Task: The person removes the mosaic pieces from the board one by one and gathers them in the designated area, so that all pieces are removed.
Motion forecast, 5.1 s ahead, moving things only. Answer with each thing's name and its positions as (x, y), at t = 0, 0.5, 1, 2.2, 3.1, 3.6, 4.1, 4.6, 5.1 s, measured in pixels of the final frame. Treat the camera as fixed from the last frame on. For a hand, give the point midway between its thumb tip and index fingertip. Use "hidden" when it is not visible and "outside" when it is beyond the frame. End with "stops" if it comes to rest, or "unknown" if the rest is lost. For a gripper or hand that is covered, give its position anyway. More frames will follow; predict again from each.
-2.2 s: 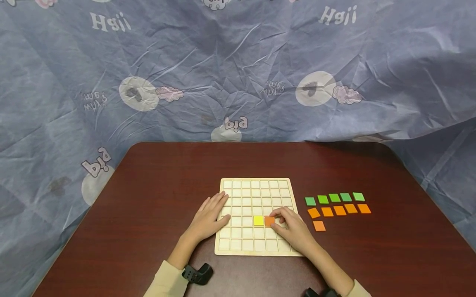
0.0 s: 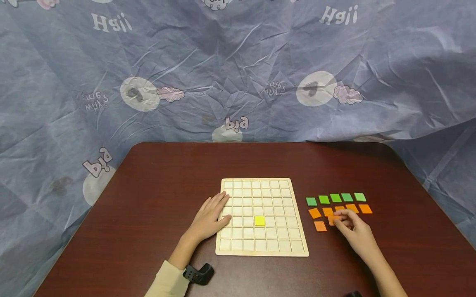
right hand: (339, 216) (337, 223) (336, 224) (333, 218) (273, 216) (267, 219) (267, 222) stops

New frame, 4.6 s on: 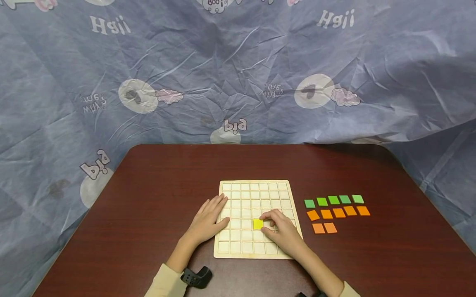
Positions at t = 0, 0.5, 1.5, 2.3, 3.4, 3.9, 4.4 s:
yellow square tile: (258, 224) (259, 227) (284, 214) (341, 219) (344, 227) stops
right hand: (265, 225) (266, 227) (289, 214) (344, 215) (347, 224) stops

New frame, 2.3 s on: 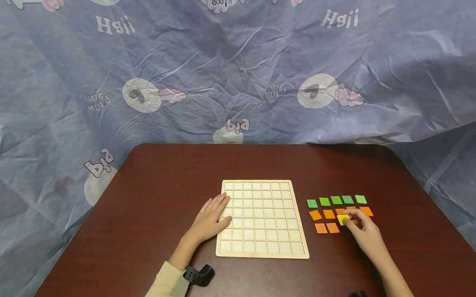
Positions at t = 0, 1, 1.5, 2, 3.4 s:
right hand: (347, 215) (350, 224) (350, 224) (351, 224) (333, 184)

